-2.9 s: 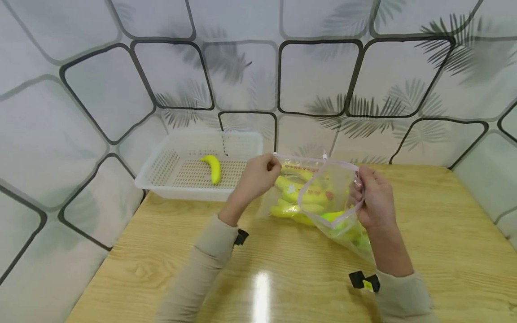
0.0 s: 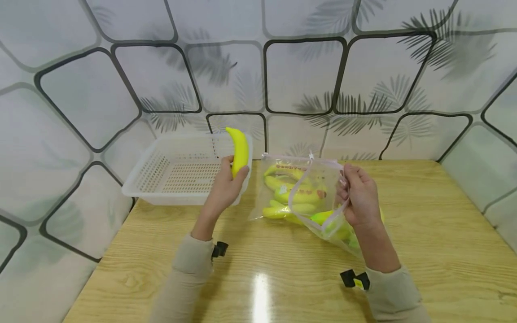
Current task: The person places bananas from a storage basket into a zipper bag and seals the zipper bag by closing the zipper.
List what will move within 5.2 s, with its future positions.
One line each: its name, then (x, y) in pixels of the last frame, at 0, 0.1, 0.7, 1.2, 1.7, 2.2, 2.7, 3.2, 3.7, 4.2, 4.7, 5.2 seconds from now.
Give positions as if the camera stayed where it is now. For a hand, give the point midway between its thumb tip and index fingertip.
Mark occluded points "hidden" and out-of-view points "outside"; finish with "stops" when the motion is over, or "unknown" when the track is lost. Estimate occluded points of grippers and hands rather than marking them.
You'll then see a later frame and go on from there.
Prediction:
yellow banana: (241, 151) (251, 156) (297, 188) (294, 185) (300, 197) (303, 194) (301, 192) (305, 191) (310, 198) (313, 203) (320, 206) (323, 209)
left hand: (243, 162) (249, 167) (288, 204) (286, 200) (286, 201) (285, 203) (284, 202) (291, 202) (295, 208) (296, 210) (294, 196) (295, 204)
right hand: (346, 170) (346, 170) (339, 172) (335, 172) (332, 175) (332, 174) (330, 176) (331, 175) (330, 175) (332, 174) (336, 173) (343, 172)

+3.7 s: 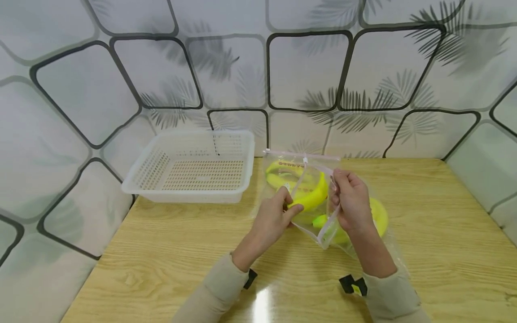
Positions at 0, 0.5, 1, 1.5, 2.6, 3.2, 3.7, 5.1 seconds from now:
yellow banana: (313, 197) (317, 202) (323, 206) (326, 208) (339, 193) (321, 188) hidden hidden
clear zipper bag of bananas: (339, 217) (340, 217) (341, 218) (341, 219) (351, 215) (337, 203) (330, 211) (322, 209)
left hand: (298, 207) (299, 209) (296, 194) (298, 203) (320, 161) (336, 140) (286, 165) (272, 169)
right hand: (334, 174) (336, 173) (341, 172) (348, 170) (399, 168) (379, 172) (367, 173) (387, 163)

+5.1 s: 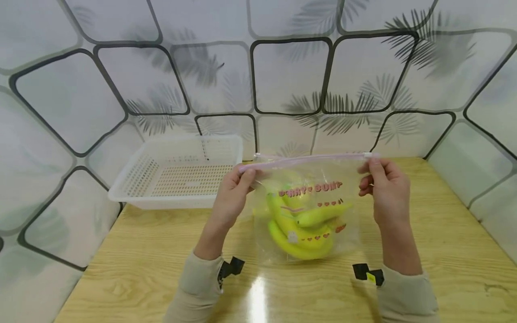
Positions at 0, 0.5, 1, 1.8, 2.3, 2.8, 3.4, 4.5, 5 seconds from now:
clear zipper bag of bananas: (307, 209) (297, 204) (290, 206) (288, 208) (289, 205) (288, 208) stops
left hand: (258, 172) (239, 164) (227, 163) (227, 167) (222, 164) (222, 170) (216, 168) (223, 170) (222, 174)
right hand: (367, 162) (365, 164) (362, 168) (359, 164) (362, 160) (359, 163) (356, 161) (346, 172) (355, 172)

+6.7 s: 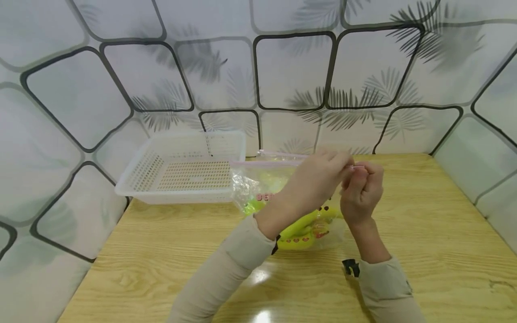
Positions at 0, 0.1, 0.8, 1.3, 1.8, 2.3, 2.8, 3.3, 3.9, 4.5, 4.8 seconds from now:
clear zipper bag of bananas: (296, 208) (295, 208) (299, 208) (298, 206) (300, 205) (300, 206) (299, 204) (298, 203) (305, 184) (317, 169) (314, 169)
left hand: (351, 168) (349, 169) (323, 166) (299, 163) (262, 163) (235, 166) (255, 183) (262, 197) (264, 176) (287, 188) (282, 186)
right hand: (356, 168) (355, 169) (361, 166) (367, 165) (369, 164) (368, 163) (358, 163) (326, 211) (339, 182) (372, 167) (361, 166)

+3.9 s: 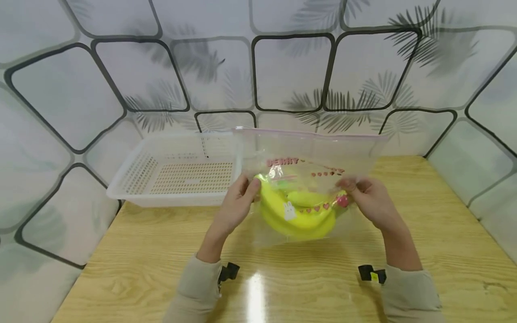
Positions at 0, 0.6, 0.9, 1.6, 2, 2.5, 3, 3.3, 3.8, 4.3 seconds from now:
clear zipper bag of bananas: (305, 187) (317, 172) (314, 172) (316, 174) (340, 166) (374, 175) (368, 198) (370, 193) (371, 189) hidden
left hand: (263, 179) (287, 191) (281, 190) (286, 184) (308, 174) (343, 177) (342, 194) (342, 190) (342, 183) unknown
right hand: (338, 185) (371, 170) (361, 169) (352, 171) (372, 171) (401, 171) (392, 189) (391, 183) (393, 173) unknown

